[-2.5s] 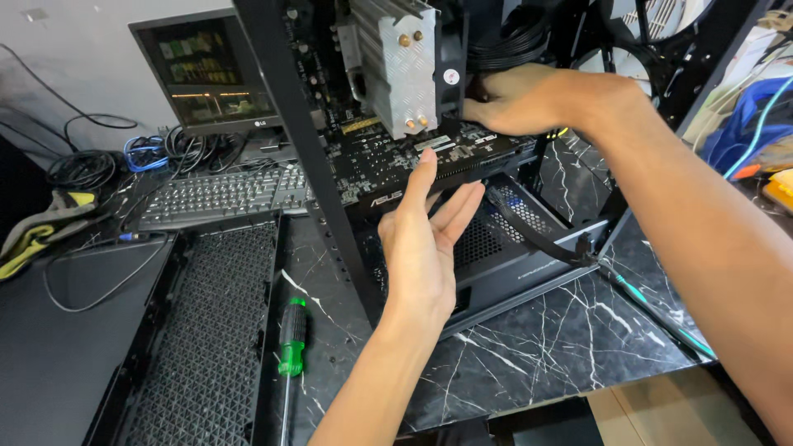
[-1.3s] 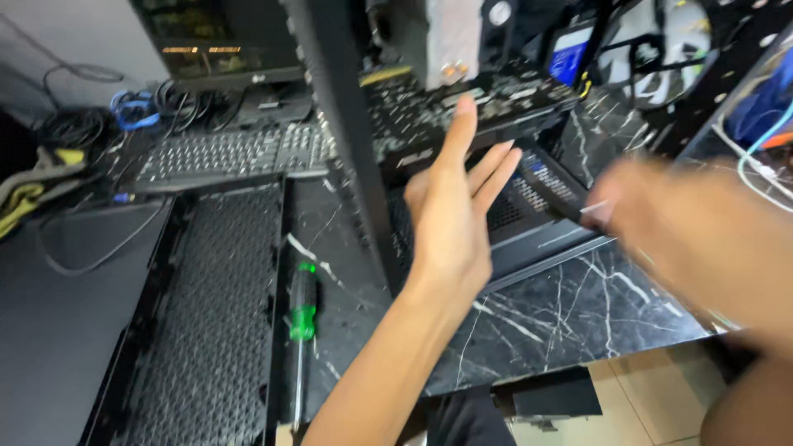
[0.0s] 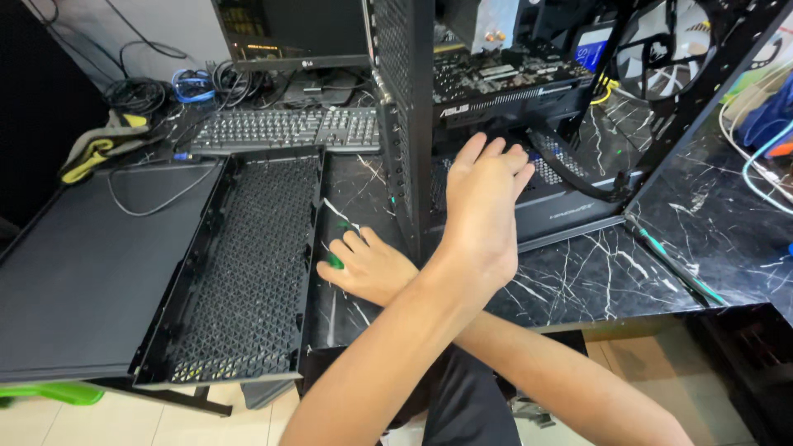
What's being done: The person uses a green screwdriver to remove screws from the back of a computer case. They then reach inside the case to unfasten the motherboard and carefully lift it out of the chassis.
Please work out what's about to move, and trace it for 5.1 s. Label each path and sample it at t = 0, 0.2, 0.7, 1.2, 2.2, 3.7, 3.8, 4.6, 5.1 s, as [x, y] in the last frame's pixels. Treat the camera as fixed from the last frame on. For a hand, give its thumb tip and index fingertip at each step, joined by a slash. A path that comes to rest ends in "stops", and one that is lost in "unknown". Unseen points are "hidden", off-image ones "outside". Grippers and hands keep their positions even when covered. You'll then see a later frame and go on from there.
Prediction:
green-handled screwdriver: [336, 261] [337, 279] [572, 327] [650, 92] [612, 53] [612, 48] stops
left hand: [521, 165]/[474, 140] [540, 173]/[503, 118] [568, 142]/[516, 142] [514, 60]/[508, 81] [509, 88]/[508, 86] [440, 96]/[450, 88] [447, 93]/[448, 83] [491, 78]/[468, 79] [494, 87]/[471, 103]
right hand: [332, 268]/[327, 265] [333, 305]/[334, 284] [540, 311]/[551, 296] [637, 106]/[614, 71] [583, 61]/[560, 41] stops

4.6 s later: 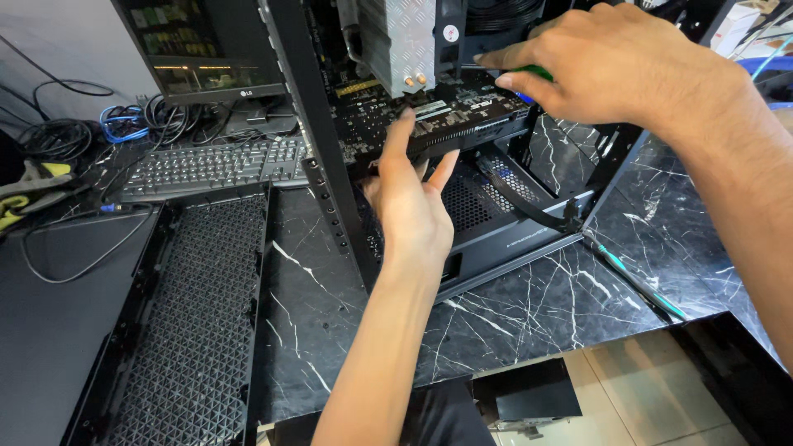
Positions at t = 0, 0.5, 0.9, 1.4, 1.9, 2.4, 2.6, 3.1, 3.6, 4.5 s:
green-handled screwdriver: [530, 72] [531, 69] [533, 65] [529, 71] [530, 71] [582, 65] [569, 93] [540, 103] [525, 113] [521, 112]
left hand: [409, 115]/[391, 113] [414, 124]/[398, 137] [416, 125]/[397, 134] [413, 125]/[401, 134] [414, 128]/[400, 125] [413, 124]/[398, 125] [415, 125]/[401, 128] [422, 112]/[393, 144] [492, 257]/[446, 205] [412, 168]/[298, 123]
right hand: [507, 83]/[482, 60] [513, 83]/[488, 61] [513, 81]/[488, 59] [510, 83]/[481, 61] [509, 84]/[479, 59] [553, 78]/[559, 74] [568, 101]/[577, 144] [495, 106]/[515, 97] [492, 117]/[492, 94] [501, 113]/[494, 94]

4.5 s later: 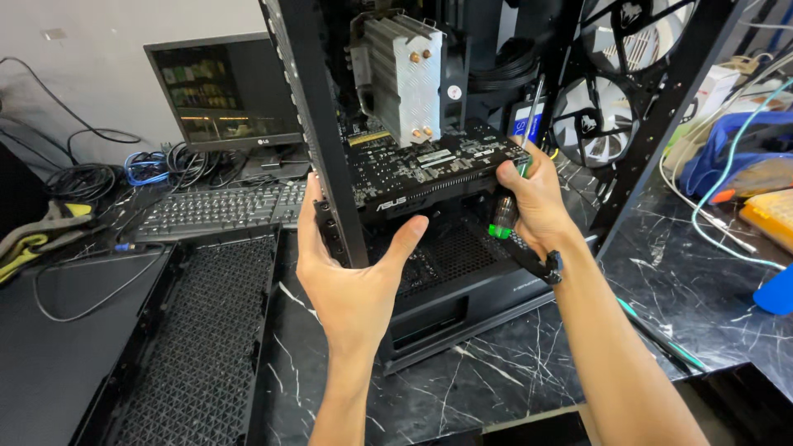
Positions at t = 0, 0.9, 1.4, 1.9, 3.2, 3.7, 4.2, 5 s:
green-handled screwdriver: [520, 165] [523, 167] [540, 151] [691, 258] [520, 117] [516, 111] stops
left hand: [417, 217]/[311, 174] [403, 209]/[314, 180] [446, 172]/[430, 248] [416, 158]/[416, 153] [434, 175]/[430, 176] [433, 173]/[433, 174] [435, 171]/[425, 184] [433, 174]/[433, 174]
right hand: [501, 167]/[495, 149] [503, 164]/[496, 150] [509, 178]/[528, 150] [689, 223]/[664, 238] [488, 124]/[496, 117] stops

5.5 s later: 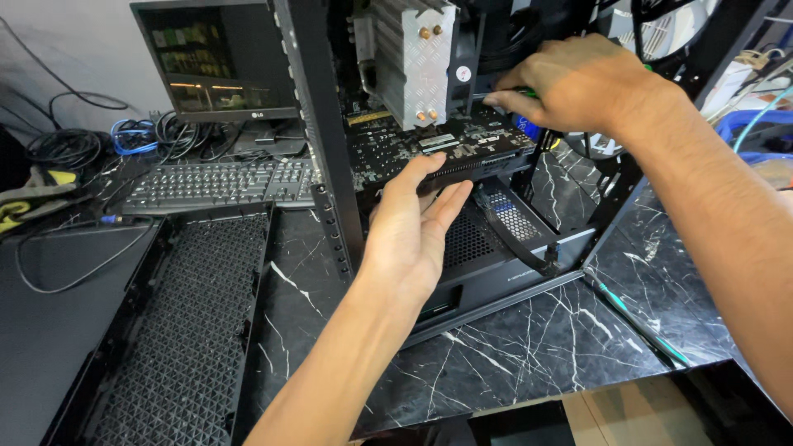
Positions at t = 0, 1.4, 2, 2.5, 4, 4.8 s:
green-handled screwdriver: [525, 93] [523, 98] [518, 97] [519, 95] [516, 97] [517, 108]
left hand: [439, 160]/[436, 156] [353, 155]/[347, 127] [377, 165]/[368, 146] [378, 165]/[366, 157] [377, 165]/[367, 149] [359, 160]/[369, 134]
right hand: [491, 103]/[498, 95] [490, 110]/[478, 100] [490, 107]/[474, 99] [491, 106]/[472, 97] [485, 107]/[474, 100] [485, 118]/[481, 110]

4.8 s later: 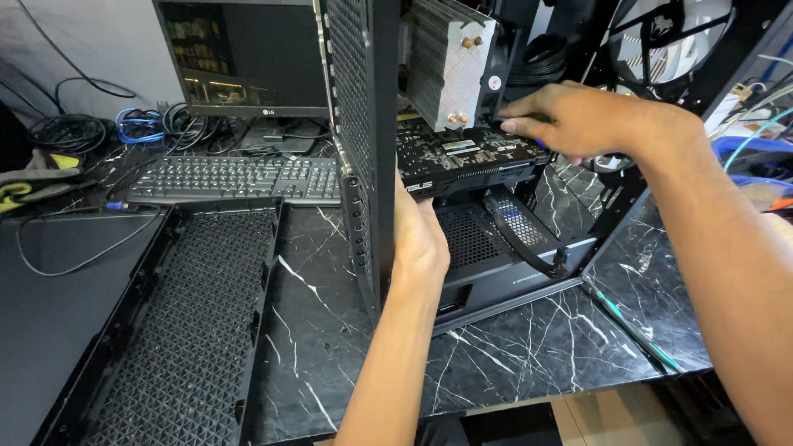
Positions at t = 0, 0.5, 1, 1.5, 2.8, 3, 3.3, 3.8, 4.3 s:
perforated black slot cover bracket: [358, 228] [358, 228] [355, 200] [354, 203] [336, 232] stops
left hand: [388, 158]/[395, 135] [502, 291]/[473, 258] [372, 254]/[358, 208] [371, 227]/[337, 212] [464, 162]/[467, 175] [434, 144]/[436, 141] [457, 157]/[437, 168] [454, 158]/[436, 185] [456, 162]/[440, 174]
right hand: [506, 126]/[499, 119] [502, 153]/[500, 114] [502, 150]/[500, 114] [502, 150]/[499, 113] [504, 118]/[505, 118] [504, 116]/[504, 117] [500, 113]/[503, 114] [501, 114]/[501, 113] [504, 191]/[505, 98]

